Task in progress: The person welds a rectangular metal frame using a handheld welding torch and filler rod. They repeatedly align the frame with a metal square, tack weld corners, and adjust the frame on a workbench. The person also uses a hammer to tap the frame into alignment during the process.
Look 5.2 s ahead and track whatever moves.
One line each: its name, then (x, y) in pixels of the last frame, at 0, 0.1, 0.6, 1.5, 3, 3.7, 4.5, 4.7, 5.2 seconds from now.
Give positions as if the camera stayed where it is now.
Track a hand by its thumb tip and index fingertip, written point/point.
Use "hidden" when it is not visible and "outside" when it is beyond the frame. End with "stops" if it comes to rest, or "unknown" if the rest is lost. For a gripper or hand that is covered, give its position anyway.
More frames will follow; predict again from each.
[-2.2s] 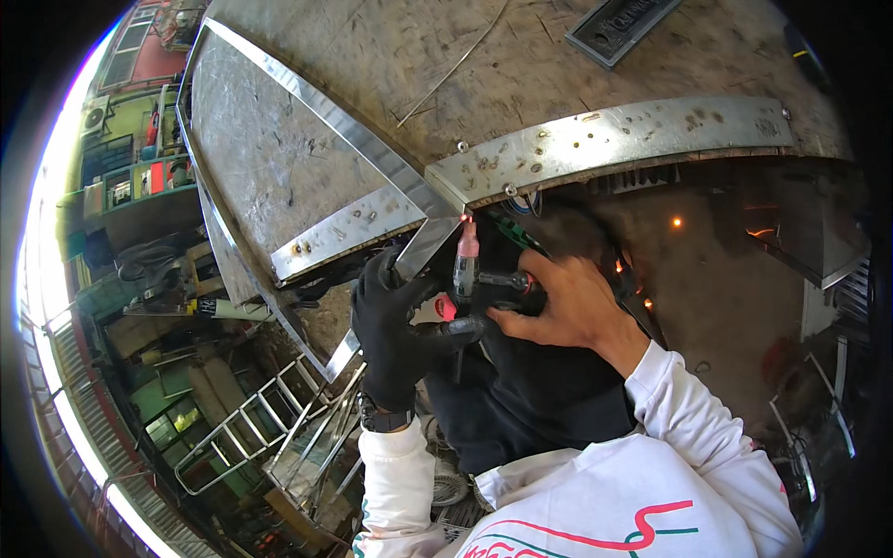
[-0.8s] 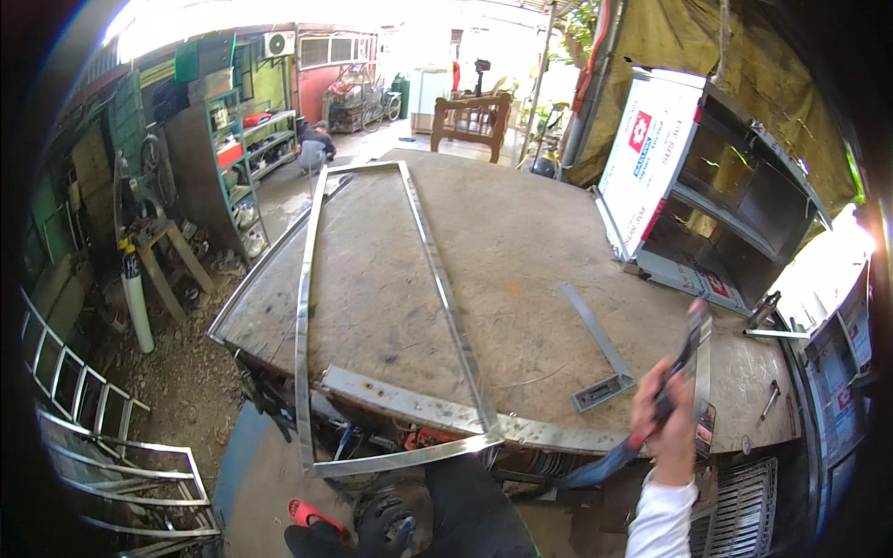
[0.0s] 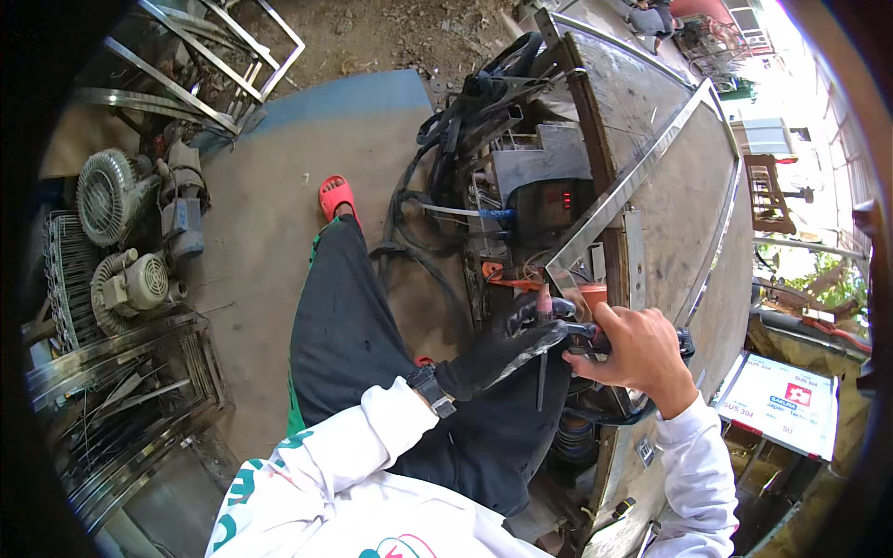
TIG welding torch with red handle: (589, 332) (588, 331) (578, 320) stops
left hand: (547, 329)/(562, 306) (551, 323)/(565, 303) (551, 311)/(559, 297) (550, 305)/(555, 290) (545, 296)/(557, 295) (541, 289)/(559, 297) (550, 309)/(565, 304) (547, 311)/(565, 306) (545, 303)/(559, 295)
right hand: (575, 362)/(610, 334) (573, 357)/(604, 325) (569, 342)/(596, 314) (574, 345)/(586, 298) (572, 344)/(580, 298) (575, 342)/(587, 302) (576, 353)/(586, 305) (572, 352)/(582, 302) (569, 342)/(582, 299)

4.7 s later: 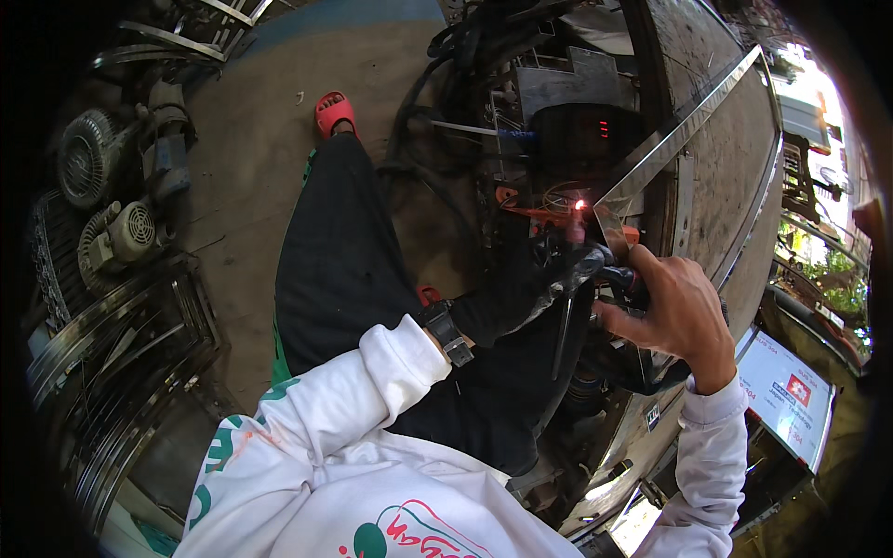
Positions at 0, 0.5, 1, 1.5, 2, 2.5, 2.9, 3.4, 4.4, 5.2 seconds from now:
rectangular steel tube frame: (684, 131) (684, 131) (684, 131) (684, 131) (684, 131) (684, 131) (684, 131) (684, 131) (684, 131) (685, 280)
TIG welding torch with red handle: (614, 279) (615, 274) (610, 268) (611, 268) (608, 268) (609, 267) (608, 266) (609, 312) (507, 400) (499, 373)
left hand: (577, 258)/(597, 254) (574, 248)/(590, 239) (573, 251)/(592, 243) (571, 248)/(590, 240) (574, 252)/(594, 241) (568, 250)/(586, 241) (564, 242)/(583, 235) (516, 203)/(556, 214) (619, 377)/(654, 355) (600, 333)/(633, 316)
right hand: (602, 313)/(619, 253) (600, 301)/(618, 249) (607, 300)/(624, 257) (606, 305)/(622, 255) (604, 303)/(628, 261) (601, 305)/(619, 251) (599, 303)/(625, 261) (599, 356)/(626, 304) (481, 380)/(503, 362) (495, 405)/(518, 378)

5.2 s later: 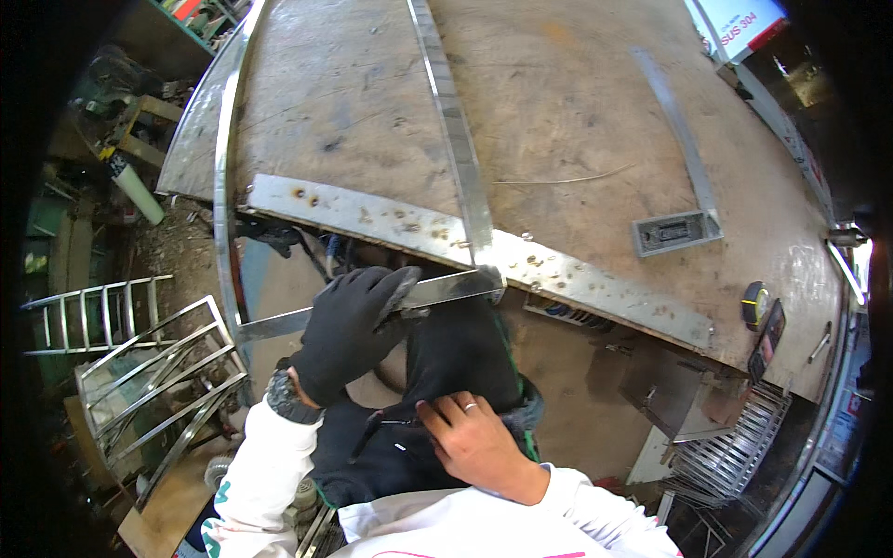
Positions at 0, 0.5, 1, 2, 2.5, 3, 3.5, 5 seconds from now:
rectangular steel tube frame: (453, 133) (426, 151) (397, 169) (363, 229) (363, 229) (381, 210) (376, 177) (375, 203)
TIG welding torch with red handle: (412, 418) (447, 419) (439, 423) stops
metal try square: (700, 202) (700, 202) (696, 208) (493, 343) (450, 342) (446, 322) stops
left hand: (408, 322)/(410, 271) (362, 336)/(355, 279) (355, 359)/(348, 317) (396, 395)/(408, 374) (330, 402)/(315, 355) (379, 386)/(370, 324) (379, 390)/(370, 326) (374, 395)/(377, 321)
right hand: (439, 441)/(426, 409) (469, 424)/(473, 398) (702, 258)/(699, 207) (467, 421)/(464, 374) (460, 375)/(454, 361) (448, 357)/(448, 346) (446, 358)/(444, 348) (439, 356)/(438, 344)

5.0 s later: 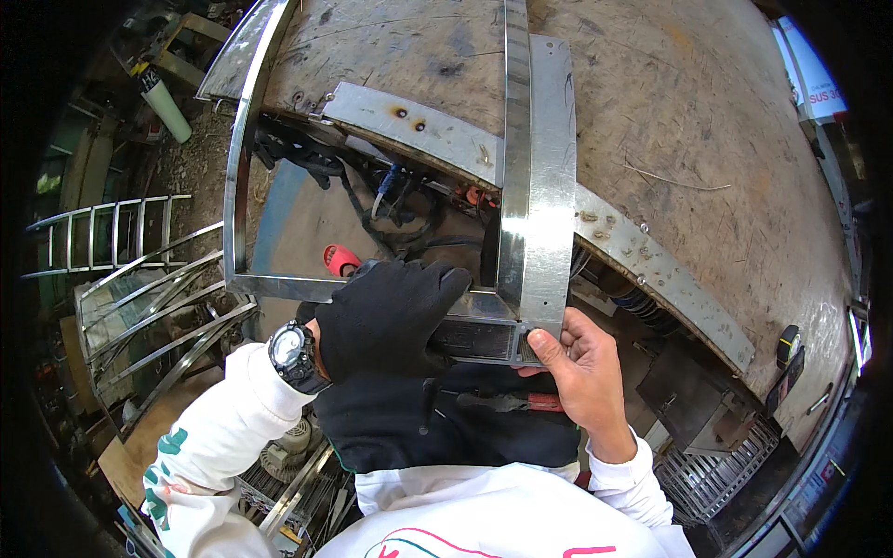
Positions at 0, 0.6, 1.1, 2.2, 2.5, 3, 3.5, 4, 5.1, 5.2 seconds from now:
rectangular steel tube frame: (516, 146) (517, 151) (511, 120) (491, 142) (488, 160) (488, 160) (490, 168) (494, 170) (526, 137) (528, 138)
TIG welding torch with red handle: (505, 402) (505, 402) (503, 390) (730, 152) (582, 231) (572, 226) (576, 228) (579, 228) (750, 222) (741, 229)
metal try square: (544, 293) (544, 293) (545, 295) (548, 301) (545, 309) (548, 310) (548, 311) (551, 312) (540, 301) (539, 298)
left hand: (437, 359)/(460, 277) (439, 362)/(452, 291) (446, 356)/(453, 291) (447, 346)/(462, 286) (443, 344)/(482, 280) (448, 347)/(491, 273) (453, 350)/(495, 276) (448, 346)/(488, 275) (443, 351)/(464, 281) (440, 350)/(463, 279)
right hand: (532, 330)/(525, 315) (532, 332)/(528, 314) (499, 403)/(501, 373) (745, 196)/(696, 93) (590, 251)/(522, 187) (591, 245)/(514, 192) (588, 254)/(518, 198) (587, 255)/(512, 197) (745, 224)/(754, 222) (747, 233)/(770, 230)

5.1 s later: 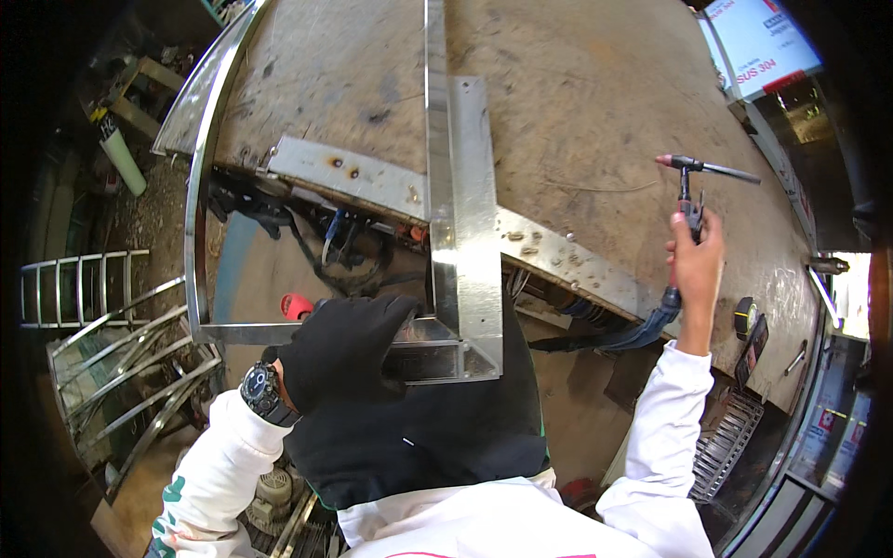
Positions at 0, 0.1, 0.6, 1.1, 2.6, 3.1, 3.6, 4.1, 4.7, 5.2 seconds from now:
rectangular steel tube frame: (441, 174) (439, 173) (439, 163) (438, 137) (376, 199) stops
TIG welding torch with red handle: (688, 212) (679, 221) (687, 212) (687, 212) (687, 212) (687, 212) (687, 212) (687, 212) (679, 213) (703, 240)
metal try square: (481, 321) (480, 318) (481, 316) (647, 175) (602, 123) stops
thin filler rod: (603, 188) (603, 188) (603, 188) hidden (487, 253) (401, 402) (406, 470) (439, 457) (433, 449) (444, 447)
left hand: (399, 379)/(409, 312) (396, 379)/(407, 310) (402, 375)/(410, 298) (416, 339)/(401, 281) (342, 423)/(315, 400) (420, 452)/(408, 439) (431, 450)/(411, 422) (430, 434)/(404, 399) (426, 432)/(399, 399) (435, 433)/(405, 401)
right hand: (676, 214)/(687, 210) (679, 222)/(703, 214) (475, 369)/(461, 374) (679, 193)/(665, 208) (494, 202)/(486, 193) (391, 385)/(395, 368) (496, 544)/(460, 529) (599, 458)/(539, 424) (656, 227)/(685, 230) (701, 278)/(708, 229)

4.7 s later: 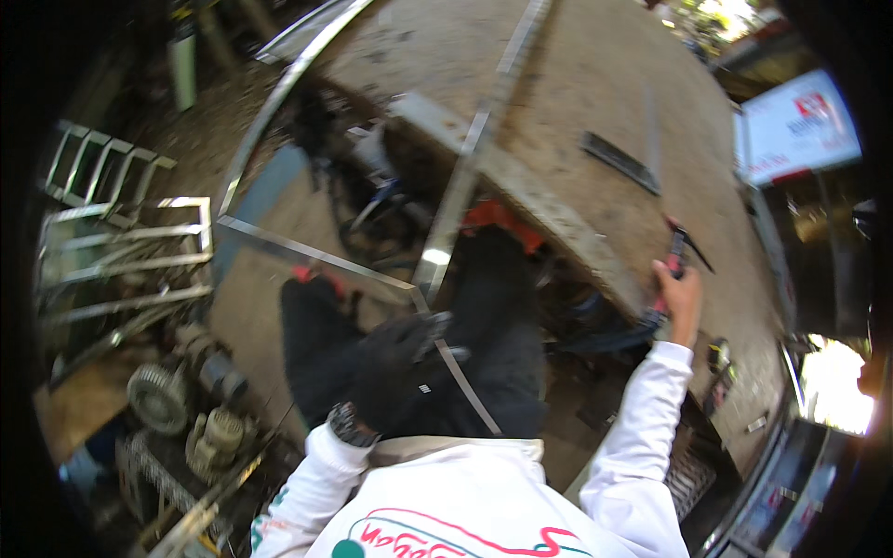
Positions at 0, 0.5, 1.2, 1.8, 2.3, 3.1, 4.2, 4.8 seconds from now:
rectangular steel tube frame: (474, 146) (474, 146) (474, 146) (474, 146) (474, 146) (474, 146) (470, 166) (513, 166)
TIG welding torch with red handle: (675, 262) (693, 266) (608, 229) (519, 281) (517, 283) (518, 287) (600, 298) (623, 299)
thin filler rod: (460, 374) (469, 376) (472, 371) (475, 370) (477, 368) (474, 369) (384, 343) (292, 257)
left hand: (455, 360)/(444, 320) (461, 365)/(448, 323) (464, 365)/(451, 319) (460, 364)/(456, 316) (462, 367)/(454, 321) (456, 361)/(454, 317) (403, 300)/(405, 275) (362, 262)/(357, 258)
right hand: (656, 262)/(678, 273) (691, 271)/(698, 246) (587, 246)/(608, 184) (509, 301)/(501, 250) (509, 303)/(499, 252) (509, 308)/(502, 254) (597, 300)/(617, 277) (621, 307)/(646, 283)

